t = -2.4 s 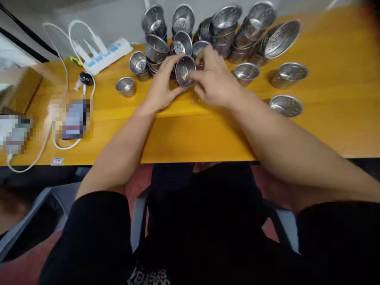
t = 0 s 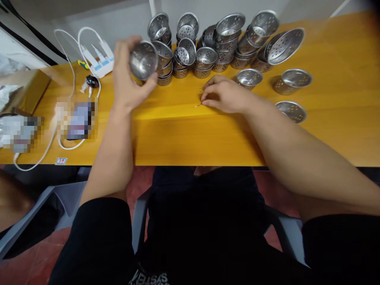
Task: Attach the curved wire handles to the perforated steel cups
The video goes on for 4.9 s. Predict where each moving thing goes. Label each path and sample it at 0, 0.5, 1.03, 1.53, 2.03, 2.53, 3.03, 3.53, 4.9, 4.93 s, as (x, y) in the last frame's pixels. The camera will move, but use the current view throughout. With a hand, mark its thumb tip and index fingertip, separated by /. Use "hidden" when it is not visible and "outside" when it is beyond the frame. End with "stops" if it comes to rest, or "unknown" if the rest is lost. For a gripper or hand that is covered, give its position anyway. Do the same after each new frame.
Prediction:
perforated steel cup: (143, 60) (123, 80) (126, 86) stops
perforated steel cup: (143, 67) (143, 67) (143, 67) (142, 69) (137, 45) (186, 83) (186, 91) (186, 91) (118, 77) (118, 78)
left hand: (156, 75)/(144, 39) (133, 87)/(120, 74) (159, 86)/(142, 79) (158, 72)/(147, 81) (127, 56)/(132, 52) (189, 95)/(184, 65) (189, 107)/(189, 80) (186, 108)/(188, 81) (130, 86)/(112, 66) (131, 87)/(113, 68)
right hand: (199, 107)/(201, 104) (199, 106)/(200, 102) (197, 106)/(198, 102) (195, 106)/(197, 103) (195, 95)/(195, 91) (191, 97)/(188, 91) (187, 111)/(189, 106) (187, 105)/(189, 98) (198, 99)/(200, 93) (198, 99)/(200, 93)

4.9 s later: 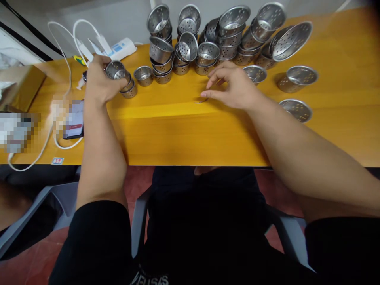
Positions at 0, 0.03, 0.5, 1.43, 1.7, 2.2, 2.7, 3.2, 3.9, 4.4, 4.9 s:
perforated steel cup: (144, 76) (144, 76) (144, 76) (168, 70) (183, 85) (189, 87) (186, 92) (182, 87) (108, 60) (111, 64) (112, 65)
left hand: (129, 83)/(110, 62) (130, 84)/(111, 64) (132, 80)/(112, 54) (164, 86)/(155, 80) (186, 104)/(184, 77) (191, 108)/(186, 63) (187, 108)/(190, 81) (181, 105)/(185, 75) (118, 61)/(91, 46) (150, 81)/(129, 60) (164, 75)/(156, 42)
right hand: (200, 97)/(202, 91) (200, 97)/(201, 91) (199, 100)/(204, 93) (194, 92)/(190, 71) (190, 95)/(183, 78) (187, 110)/(182, 93) (188, 110)/(185, 99) (187, 100)/(183, 92) (199, 102)/(206, 100) (198, 101)/(205, 98) (196, 101)/(201, 97)

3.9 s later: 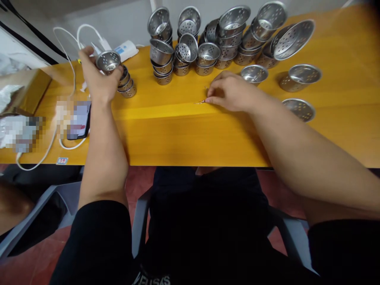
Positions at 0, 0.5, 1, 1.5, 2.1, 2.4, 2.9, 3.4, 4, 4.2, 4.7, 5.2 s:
perforated steel cup: (161, 51) (161, 51) (161, 51) (157, 55) (189, 79) (187, 83) (185, 90) (184, 93) (176, 85) (132, 45) (108, 58) (107, 59)
left hand: (119, 63)/(93, 49) (150, 83)/(129, 63) (164, 76)/(156, 44) (154, 67)/(154, 63) (189, 99)/(186, 62) (190, 105)/(188, 73) (183, 110)/(188, 79) (187, 115)/(188, 84) (181, 106)/(179, 74) (135, 57)/(117, 25) (161, 82)/(138, 59) (116, 56)/(78, 27)
right hand: (199, 102)/(206, 101) (198, 102)/(205, 98) (196, 101)/(201, 97) (196, 102)/(202, 98) (189, 97)/(186, 90) (186, 111)/(178, 92) (187, 106)/(188, 99) (186, 111)/(194, 105) (189, 108)/(197, 101) (193, 102)/(199, 97) (194, 103)/(197, 98) (195, 101)/(203, 99)

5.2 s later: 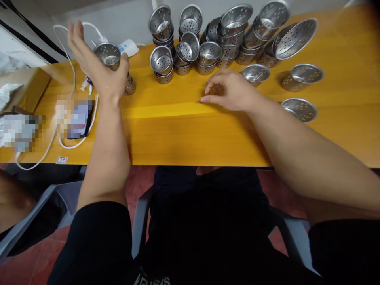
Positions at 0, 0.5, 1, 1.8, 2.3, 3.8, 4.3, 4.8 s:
perforated steel cup: (161, 60) (160, 62) (176, 66) (186, 89) (190, 95) (179, 95) stops
perforated steel cup: hidden hidden hidden (160, 69) (160, 69) (160, 69) (163, 68) (171, 68)
left hand: (117, 55)/(79, 24) (168, 78)/(158, 75) (178, 89)/(172, 50) (186, 108)/(193, 75) (185, 110)/(192, 84) (172, 78)/(158, 57) (165, 81)/(153, 67) unknown
right hand: (196, 100)/(204, 99) (197, 102)/(205, 98) (195, 92)/(192, 74) (187, 109)/(187, 100) (190, 107)/(194, 104) (198, 101)/(198, 96) (200, 99)/(206, 96) (197, 101)/(201, 98)

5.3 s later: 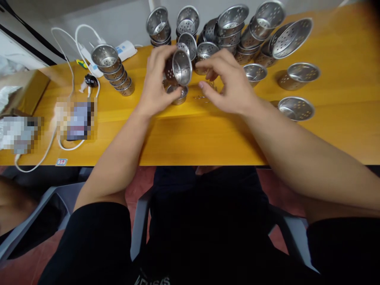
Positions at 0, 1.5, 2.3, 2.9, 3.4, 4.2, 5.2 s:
perforated steel cup: (180, 68) (187, 81) (175, 87) stops
perforated steel cup: (160, 81) (160, 81) (160, 81) (160, 81) (151, 54) (188, 77) (174, 78)
left hand: (183, 89)/(180, 49) (186, 99)/(192, 74) (182, 100)/(175, 72) (167, 85)/(155, 63) (162, 72)/(143, 43) (187, 96)/(196, 64) (182, 89)/(175, 64)
right hand: (191, 90)/(185, 68) (188, 88)/(201, 87) (195, 98)/(205, 95) (202, 96)/(205, 96) (206, 81)/(200, 76) (183, 95)/(183, 78) (199, 99)/(206, 95)

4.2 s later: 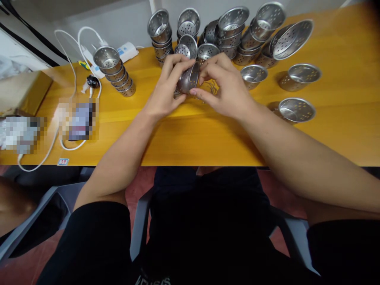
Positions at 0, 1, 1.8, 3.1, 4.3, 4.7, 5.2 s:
perforated steel cup: (178, 99) (178, 99) (174, 95) hidden (174, 97) (174, 97) (166, 92)
perforated steel cup: (176, 89) (176, 89) (173, 88) hidden (174, 90) (174, 90) (165, 86)
perforated steel cup: (188, 78) (175, 79) (170, 77) hidden (174, 82) (174, 82) (164, 79)
perforated steel cup: (253, 76) (253, 76) (246, 76) (190, 77) (165, 63) (171, 69) (160, 66)
left hand: (188, 97)/(197, 65) (182, 90)/(175, 65) (179, 91)/(176, 55) (186, 93)/(200, 60) (178, 83)/(180, 55) (181, 107)/(186, 69) (171, 87)/(168, 59)
right hand: (183, 96)/(184, 79) (200, 100)/(206, 96) (243, 81)/(243, 81) (189, 93)/(192, 88) (197, 104)/(210, 96) (196, 101)/(208, 94) (210, 82)/(210, 65)

